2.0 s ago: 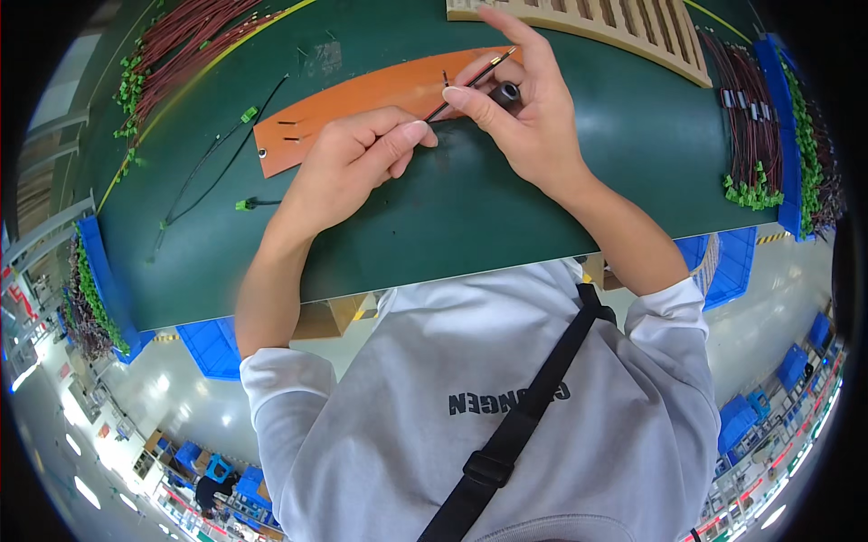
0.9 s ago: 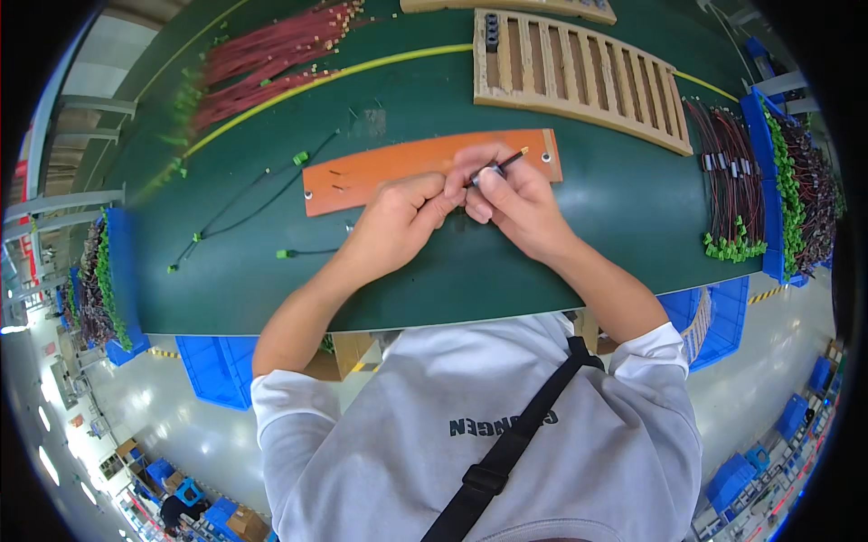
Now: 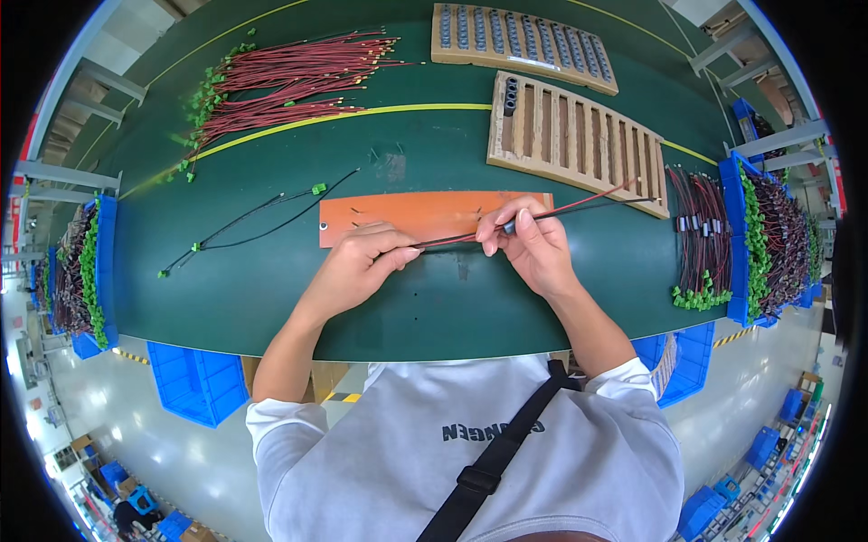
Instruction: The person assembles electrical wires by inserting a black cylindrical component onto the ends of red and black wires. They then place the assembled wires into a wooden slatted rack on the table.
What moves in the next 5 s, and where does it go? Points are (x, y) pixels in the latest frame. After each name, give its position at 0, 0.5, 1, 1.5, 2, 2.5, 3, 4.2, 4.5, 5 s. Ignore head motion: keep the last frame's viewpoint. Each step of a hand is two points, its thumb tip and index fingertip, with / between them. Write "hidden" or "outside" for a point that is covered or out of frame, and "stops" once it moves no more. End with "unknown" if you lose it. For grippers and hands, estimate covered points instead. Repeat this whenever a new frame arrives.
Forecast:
red and black wire pair with green connectors: (468, 238) (469, 218) (460, 209) stops
black cylindrical ferrite core: (510, 225) (440, 223) (425, 217) (422, 219) (427, 219) (427, 219) (429, 219) (427, 210) (425, 212) (422, 217)
left hand: (413, 255)/(415, 247) (355, 240)/(358, 214) (343, 220)/(346, 204) (339, 217)/(340, 204) (338, 215)/(342, 205) (346, 219)/(344, 208) (354, 246)/(348, 229) (350, 228)/(347, 219) (349, 228)/(344, 218) (357, 231)/(346, 211)
right hand: (517, 219)/(493, 225) (441, 214)/(423, 218) (428, 207)/(409, 211) (423, 215)/(406, 210) (422, 216)/(406, 215) (422, 215)/(407, 214) (426, 212)/(410, 214) (425, 218)/(410, 200) (422, 218)/(408, 203) (416, 222)/(405, 210)

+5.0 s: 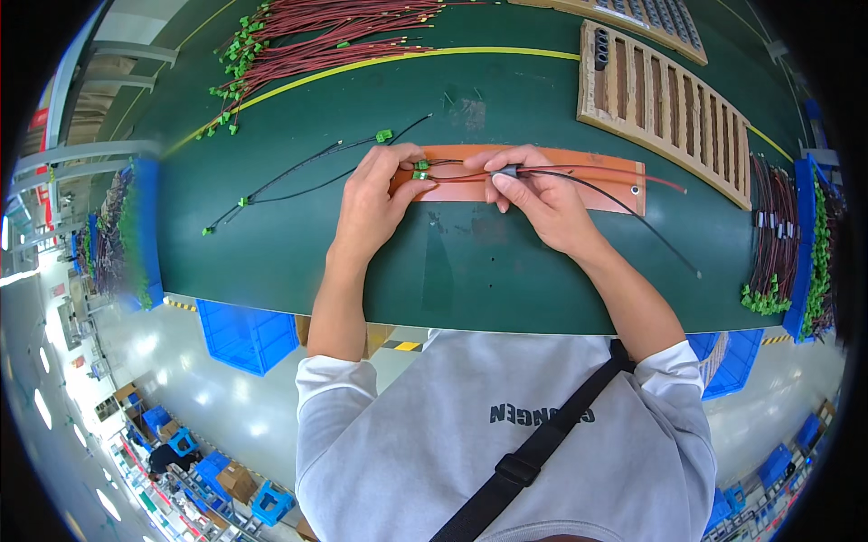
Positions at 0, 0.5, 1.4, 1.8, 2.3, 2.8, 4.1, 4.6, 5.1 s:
red and black wire pair with green connectors: (549, 169) (514, 140) (459, 111) (458, 117) (467, 126) (460, 118) (502, 165) (535, 181) (531, 191)
left hand: (430, 182)/(417, 160) (472, 200)/(504, 174) (444, 177)/(439, 165) (440, 175)/(435, 168) (445, 201)/(441, 196) (440, 180)/(433, 173) (519, 176)/(514, 148) (549, 165)/(548, 174) (544, 180)/(549, 179)
right hand: (500, 178)/(487, 163) (481, 199)/(483, 186) (493, 148)/(491, 169) (495, 148)/(491, 168) (495, 146)/(493, 168) (496, 146)/(494, 170) (543, 156)/(544, 143) (589, 163)/(575, 157) (570, 166)/(568, 173)

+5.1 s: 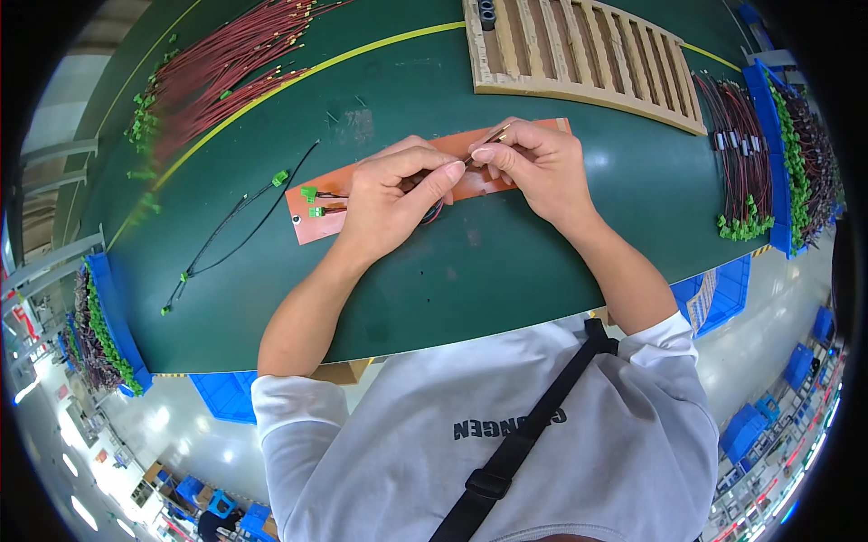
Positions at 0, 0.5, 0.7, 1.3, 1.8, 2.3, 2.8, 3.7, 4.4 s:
red and black wire pair with green connectors: (441, 190) (439, 191) (440, 190) (438, 179) (443, 171) (444, 167) (454, 169) (439, 169) (443, 171)
black cylindrical ferrite core: hidden hidden hidden (434, 177) (445, 170) (445, 167) (461, 167) stops
left hand: (452, 172)/(458, 170) (450, 175)/(455, 176) (452, 173)/(457, 173) (433, 142)/(442, 142) (437, 191)/(430, 174) (435, 184)/(432, 175) (450, 172)/(454, 154) (322, 221)/(309, 193) (395, 210)/(375, 167)
right hand: (476, 149)/(478, 156) (476, 141)/(481, 156) (476, 141)/(480, 155) (488, 139)/(504, 147) (497, 143)/(515, 149) (499, 150)/(517, 154) (509, 151)/(526, 155) (540, 132)/(559, 148) (540, 134)/(560, 148)

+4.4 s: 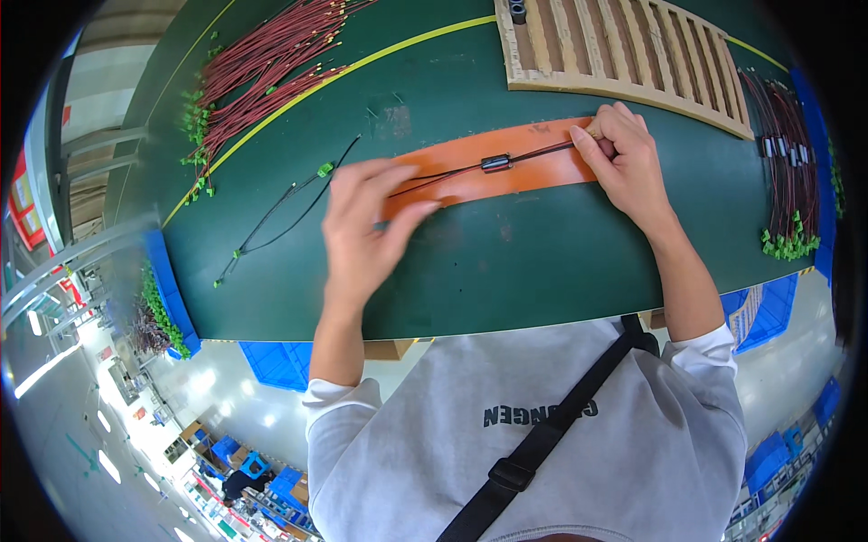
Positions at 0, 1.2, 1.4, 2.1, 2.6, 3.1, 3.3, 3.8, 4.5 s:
red and black wire pair with green connectors: (480, 167) (510, 157) (503, 156) (496, 166) (492, 168) (494, 170) (496, 172) (495, 171) (488, 172)
black cylindrical ferrite core: (495, 164) (492, 163) (484, 157) (482, 172) (479, 172) (479, 176) (477, 175) (480, 174) (484, 173)
left hand: (431, 204)/(411, 164) (507, 140)/(512, 129) (491, 171)/(497, 141) (488, 183)/(494, 166) (491, 197)/(499, 154) (491, 191)/(503, 159) (490, 180)/(502, 159) (488, 183)/(500, 163) (498, 187)/(502, 159)
right hand: (577, 132)/(598, 147) (575, 124)/(594, 137) (577, 135)/(604, 145) (569, 114)/(590, 136) (575, 124)/(590, 137) (568, 131)/(580, 136) (572, 137)/(583, 138) (574, 113)/(591, 136) (573, 119)/(574, 138)

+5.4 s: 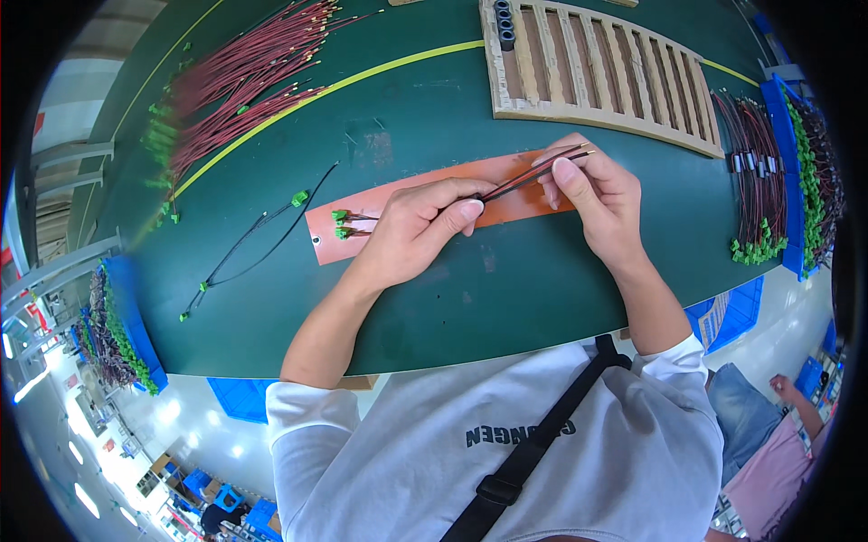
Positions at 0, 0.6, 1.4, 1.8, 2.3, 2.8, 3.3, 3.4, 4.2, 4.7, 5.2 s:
red and black wire pair with green connectors: (479, 199) (475, 212) (473, 204) (476, 213) (467, 183) (697, 123) (757, 187) (754, 176) hidden hidden hidden
black cylindrical ferrite core: (465, 202) (472, 214) (470, 206) (474, 214) (469, 183) (707, 112) (762, 166) (757, 159) hidden hidden hidden
left hand: (474, 204)/(486, 195) (482, 228)/(491, 201) (480, 225)/(490, 179) (480, 231)/(496, 190) (466, 200)/(456, 177) (484, 258)/(499, 239) (512, 273)/(522, 264) (511, 274)/(521, 263) (509, 278)/(517, 269) (250, 248)/(247, 236) (192, 165)/(194, 156)
right hand: (556, 167)/(542, 173) (547, 176)/(527, 165) (559, 145)/(532, 162) (567, 144)/(535, 166) (530, 163)/(505, 150) (726, 124)/(699, 76) (762, 169)/(768, 160) (752, 153)/(761, 145) (531, 48)/(550, 33) (541, 23)/(554, 22) (531, 36)/(547, 32)

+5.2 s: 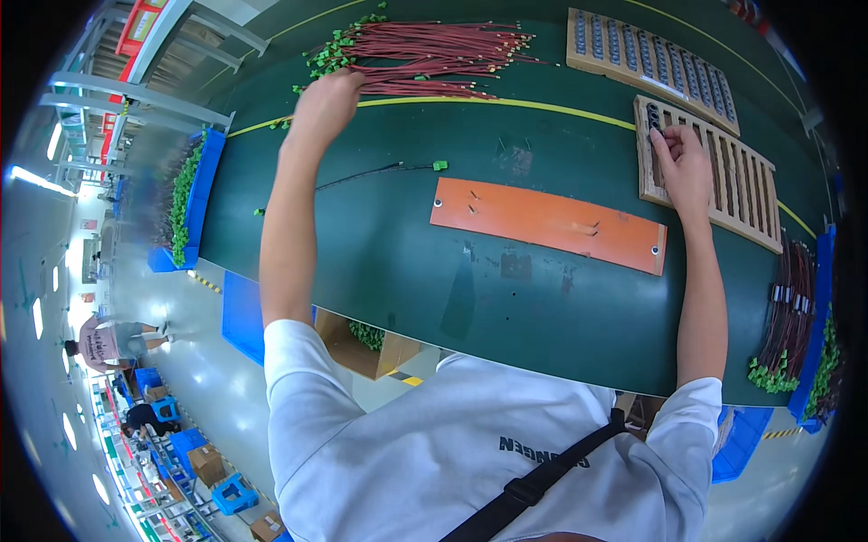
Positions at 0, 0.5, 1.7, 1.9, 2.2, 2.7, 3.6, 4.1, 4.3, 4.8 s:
black wire with green connector: hidden hidden hidden (536, 188) (549, 211) (560, 230) (558, 228) (558, 240) (560, 236) (571, 256)
red wire with green connector: hidden hidden hidden (556, 190) (558, 212) (563, 233) (555, 232) (557, 243) (558, 240) (570, 257)
black cylindrical ferrite core: (656, 131) (662, 133) (687, 134) (633, 204) (638, 234) (615, 238) (648, 208) (652, 214) (649, 217) (599, 241)
left hand: (357, 93)/(361, 87) (391, 75)/(386, 68) (400, 37)/(406, 35) (523, 185)/(523, 181) (537, 213)/(534, 208) (557, 235)/(556, 229) (548, 236)/(548, 234) (548, 244)/(548, 243) (548, 244)/(549, 242) (561, 264)/(565, 256)
right hand: (654, 133)/(666, 135) (652, 132)/(664, 137) (678, 131)/(680, 125) (626, 207)/(612, 184) (636, 226)/(614, 211) (616, 231)/(597, 230) (665, 221)/(651, 192) (663, 227)/(656, 191) (652, 232)/(654, 190) (622, 249)/(602, 215)

